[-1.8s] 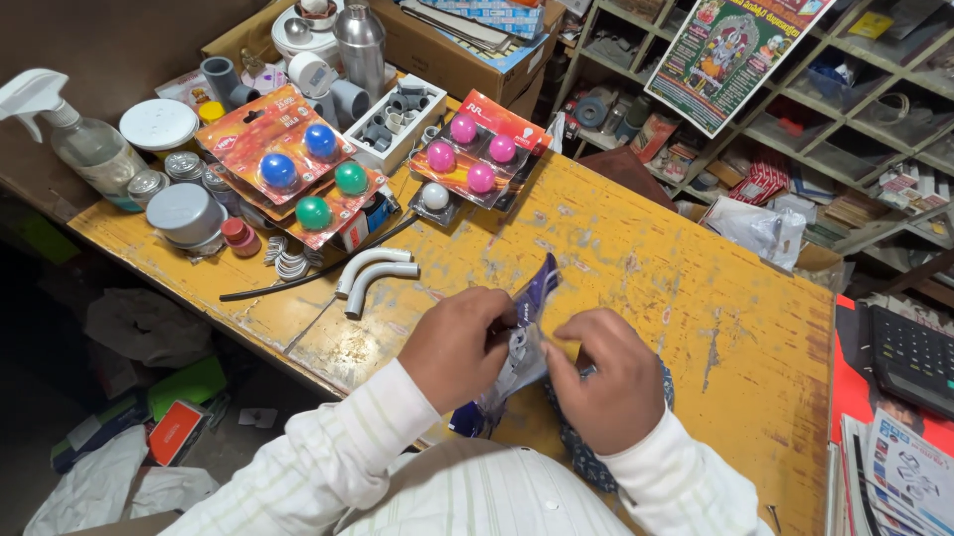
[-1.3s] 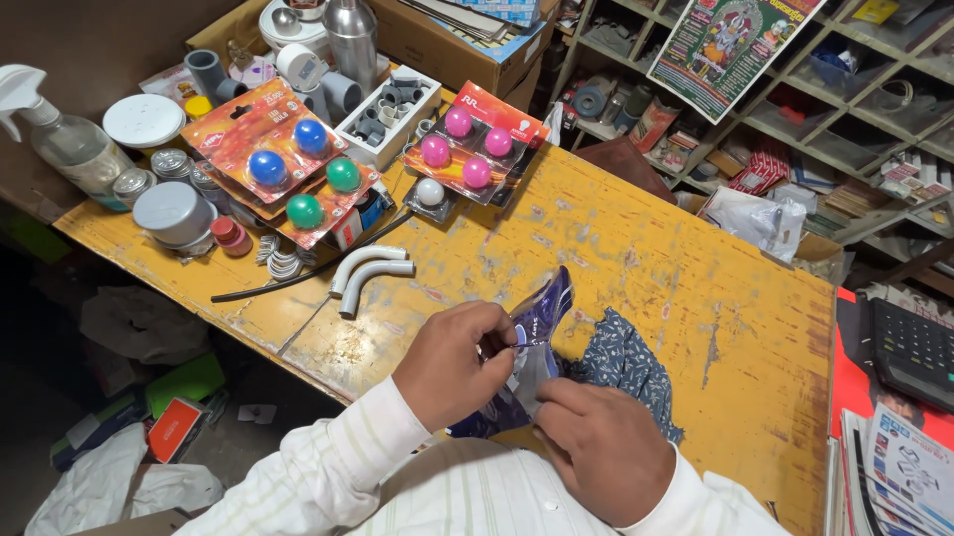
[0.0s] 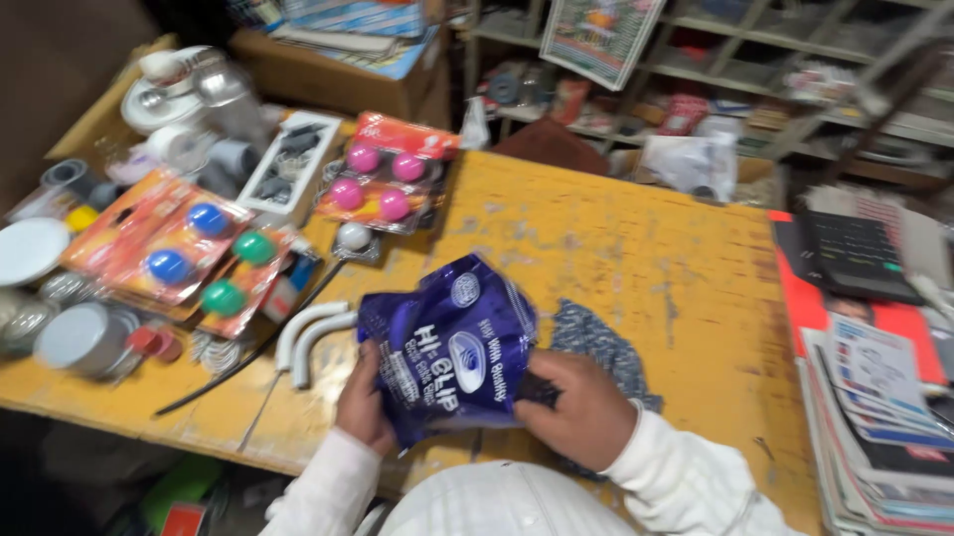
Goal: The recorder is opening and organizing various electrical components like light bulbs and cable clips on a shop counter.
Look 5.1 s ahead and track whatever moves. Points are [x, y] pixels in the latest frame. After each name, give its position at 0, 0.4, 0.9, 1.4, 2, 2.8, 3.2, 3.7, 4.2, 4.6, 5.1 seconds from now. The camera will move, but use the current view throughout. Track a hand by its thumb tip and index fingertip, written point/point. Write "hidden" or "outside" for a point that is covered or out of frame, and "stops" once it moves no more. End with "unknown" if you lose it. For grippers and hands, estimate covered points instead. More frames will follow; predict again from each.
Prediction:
purple Hi-Clip plastic bag: [447, 350] [426, 343] [452, 294] [507, 287] [526, 277] [522, 269] [529, 283] [495, 284] [508, 320] [469, 321] [407, 330]
dark blue patterned cloth: [596, 365] [596, 365] [641, 387] [605, 414] stops
pile of white cable clips: hidden hidden hidden [489, 339] [494, 337] [501, 354] stops
left hand: [369, 341]/[400, 328] [333, 335]/[350, 320] [387, 291]/[386, 280] [491, 290]/[484, 276] [457, 298]/[454, 270] [428, 270]/[435, 256] [426, 281]/[428, 263] [428, 314]/[437, 300] [435, 344]/[382, 260] [382, 359]/[379, 347] [427, 379]/[411, 386]
right hand: [525, 398]/[513, 374] [518, 379]/[505, 357] [622, 373]/[629, 347] [550, 281]/[544, 264] [602, 271]/[598, 265] [610, 268]/[606, 262] [623, 280]/[622, 261] [578, 279]/[569, 269] [589, 319]/[565, 307] [550, 281]/[519, 275] [538, 362]/[536, 341]

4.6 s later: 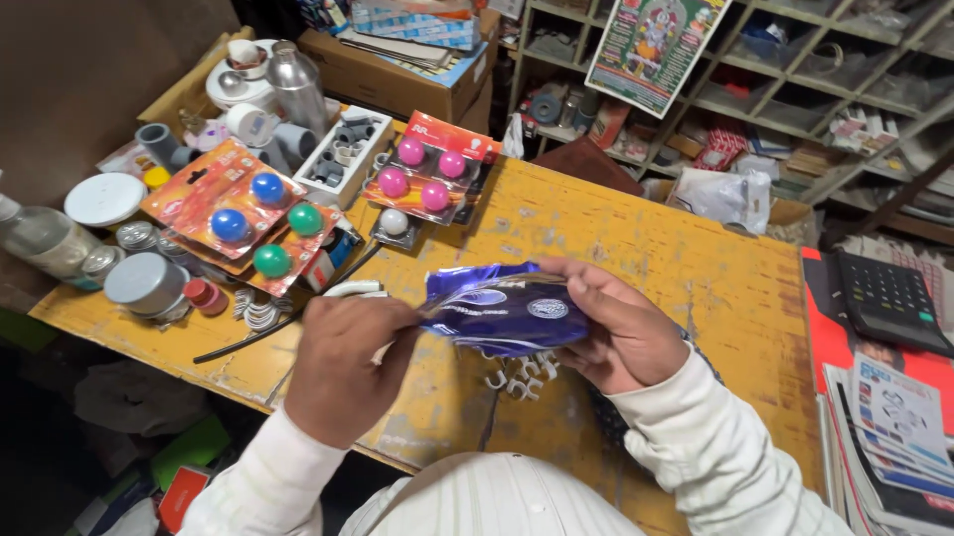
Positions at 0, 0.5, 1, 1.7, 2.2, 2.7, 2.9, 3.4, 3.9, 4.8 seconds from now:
purple Hi-Clip plastic bag: [499, 310] [439, 315] [462, 326] [372, 293] [372, 280] [455, 342] [461, 340] [465, 335] [498, 335] [510, 326]
dark blue patterned cloth: [619, 417] [619, 417] [619, 417] [619, 417] [715, 392] [733, 403] stops
pile of white cable clips: [522, 369] [522, 369] [522, 369] [542, 301] [558, 310] stops
left hand: [416, 334]/[416, 321] [453, 363]/[438, 367] [463, 390]/[469, 376] [347, 315]/[336, 319] [346, 298]/[337, 301] [491, 376]/[476, 380] [500, 371]/[490, 373] [508, 375]/[497, 373] [446, 352]/[463, 322] [451, 314]/[440, 284]
right hand: [579, 281]/[550, 273] [557, 369]/[557, 349] [553, 412]/[569, 374] [500, 345]/[504, 305] [683, 398]/[696, 358] [501, 356]/[486, 349] [511, 361]/[507, 363] [520, 373]/[514, 353] [546, 388]/[531, 366] [577, 329]/[570, 326]

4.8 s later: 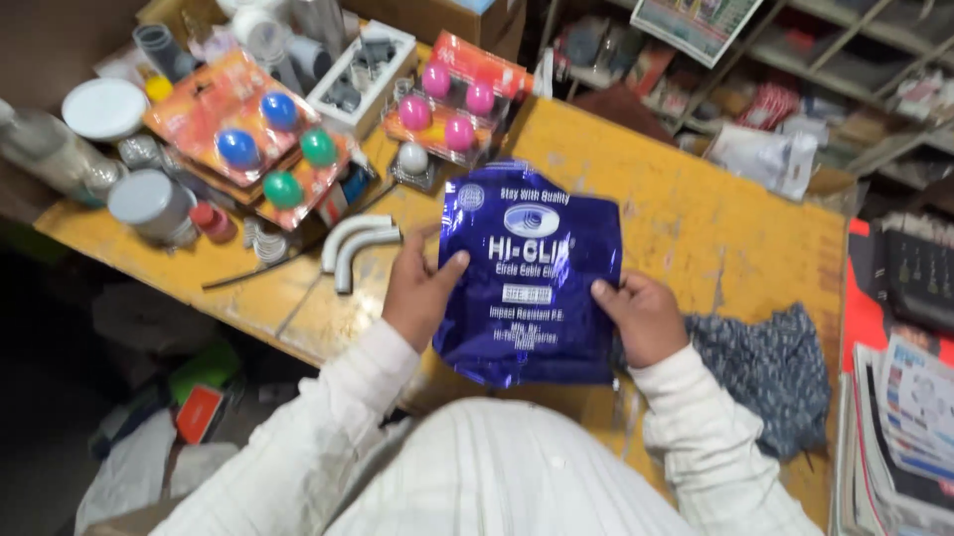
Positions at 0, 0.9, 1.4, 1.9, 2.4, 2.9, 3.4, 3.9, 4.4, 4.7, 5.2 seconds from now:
purple Hi-Clip plastic bag: [529, 280] [502, 289] [460, 289] [453, 282] [490, 241] [497, 259] [481, 308] [447, 316] [450, 320] [449, 316] [443, 305]
left hand: [467, 262]/[458, 229] [433, 287]/[449, 249] [390, 281]/[406, 251] [383, 268]/[406, 242] [497, 287]/[478, 281] [532, 332]/[527, 307] [530, 371]/[531, 361] [498, 352]/[506, 323] [508, 357]/[514, 308] [511, 355]/[515, 302] [502, 342]/[511, 286]
right hand: [600, 288]/[592, 284] [588, 275]/[581, 277] [574, 266]/[559, 271] [548, 289]/[543, 294] [493, 319]/[516, 323] [532, 326]/[520, 322] [520, 359]/[511, 367] [554, 312]/[571, 267] [552, 308]/[545, 281] [573, 282]/[567, 277] [600, 267]/[593, 251]

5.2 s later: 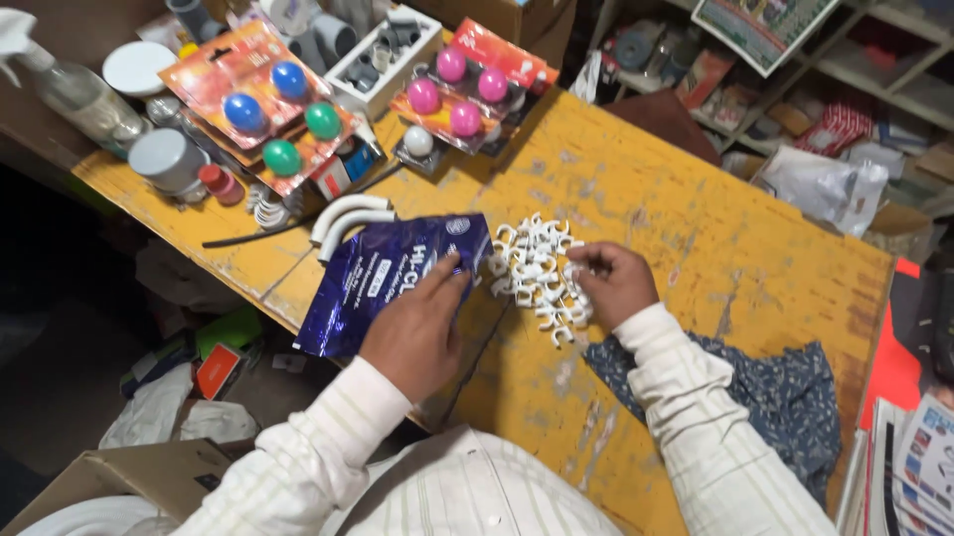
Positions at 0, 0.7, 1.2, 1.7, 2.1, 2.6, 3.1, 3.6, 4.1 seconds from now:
purple Hi-Clip plastic bag: [391, 283] [382, 296] [389, 322] [388, 323] [388, 310] [384, 297] [312, 298] [293, 282] [346, 282]
white curved conduit bend: [340, 207] [340, 207] [340, 207] [415, 180] [606, 137] [591, 153] stops
white curved conduit bend: [347, 222] [347, 222] [347, 222] [347, 222] [347, 222] [347, 222] [343, 217] [502, 292] [491, 416]
left hand: [446, 329]/[462, 274] [443, 356]/[457, 288] [449, 411]/[470, 346] [446, 395]/[463, 354] [440, 387]/[457, 332] [427, 376]/[453, 316] [358, 373]/[370, 294] [339, 352]/[344, 276] [384, 343]/[401, 271]
right hand: [576, 272]/[572, 255] [579, 317]/[580, 313] [437, 226]/[441, 215] [453, 223]/[469, 211] [620, 177]/[639, 180] [605, 213]/[619, 205] [383, 222]/[398, 209] [522, 317]/[534, 300] [538, 434]/[542, 429]

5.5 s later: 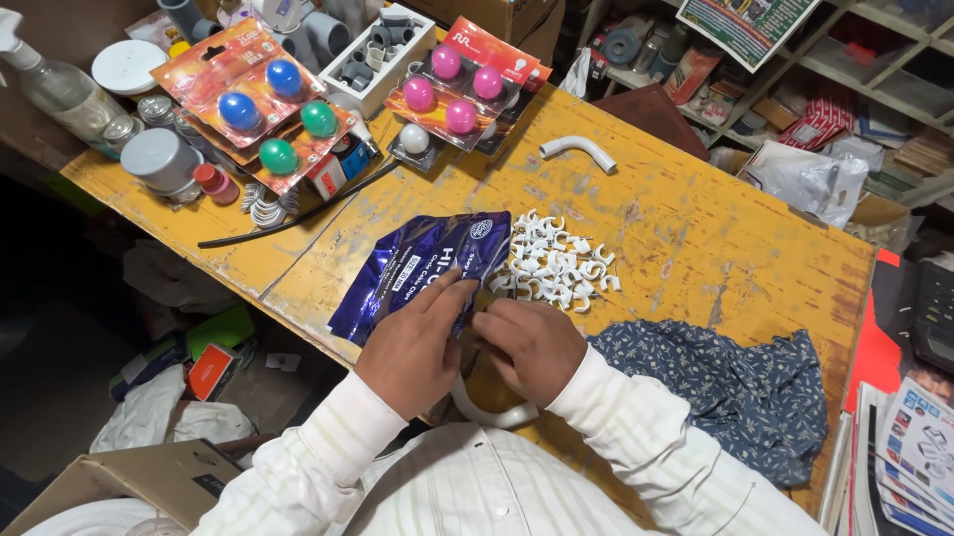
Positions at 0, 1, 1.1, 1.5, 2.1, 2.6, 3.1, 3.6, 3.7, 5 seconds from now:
right hand: [484, 351]/[480, 325] [561, 311]/[561, 292] [582, 301]/[587, 286] [583, 300]/[609, 269] [577, 311]/[607, 275] [573, 313]/[602, 270] [568, 316]/[593, 273] [563, 313]/[585, 278] [565, 313]/[585, 277] [586, 311]/[589, 285]

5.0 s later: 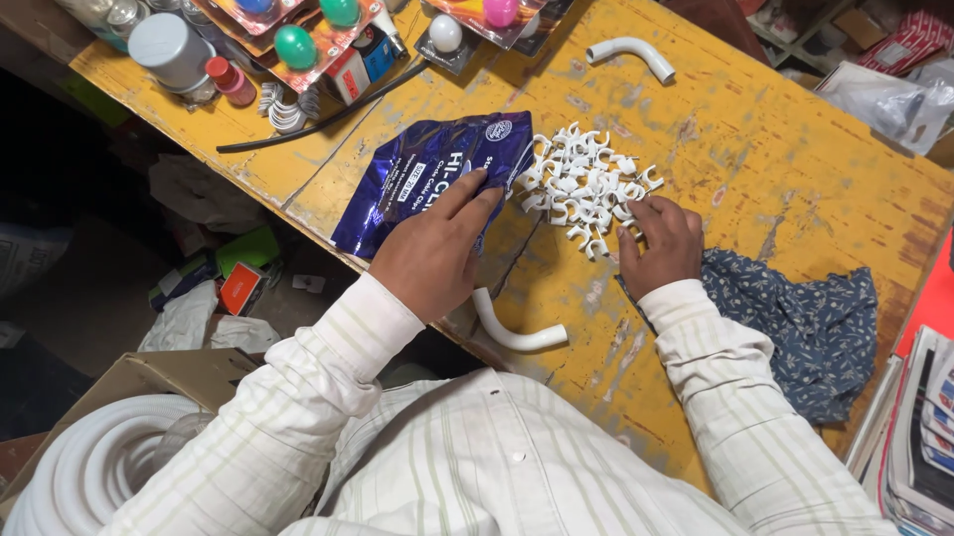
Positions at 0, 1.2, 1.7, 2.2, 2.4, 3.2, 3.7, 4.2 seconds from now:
purple Hi-Clip plastic bag: [432, 182] [413, 166] [388, 155] [386, 125] [396, 139] [423, 152] [424, 146] [419, 157]
left hand: [468, 250]/[493, 190] [446, 239]/[474, 179] [423, 234]/[456, 183] [396, 202]/[431, 123] [422, 214]/[452, 138] [440, 216]/[469, 166] [442, 212]/[460, 185] [447, 217]/[469, 175]
right hand: [623, 235]/[631, 206] [631, 231]/[647, 220] [632, 235]/[647, 220] [631, 240]/[642, 231] [582, 257]/[607, 245] [487, 229]/[481, 218] [540, 217]/[543, 206] [656, 257]/[670, 247]

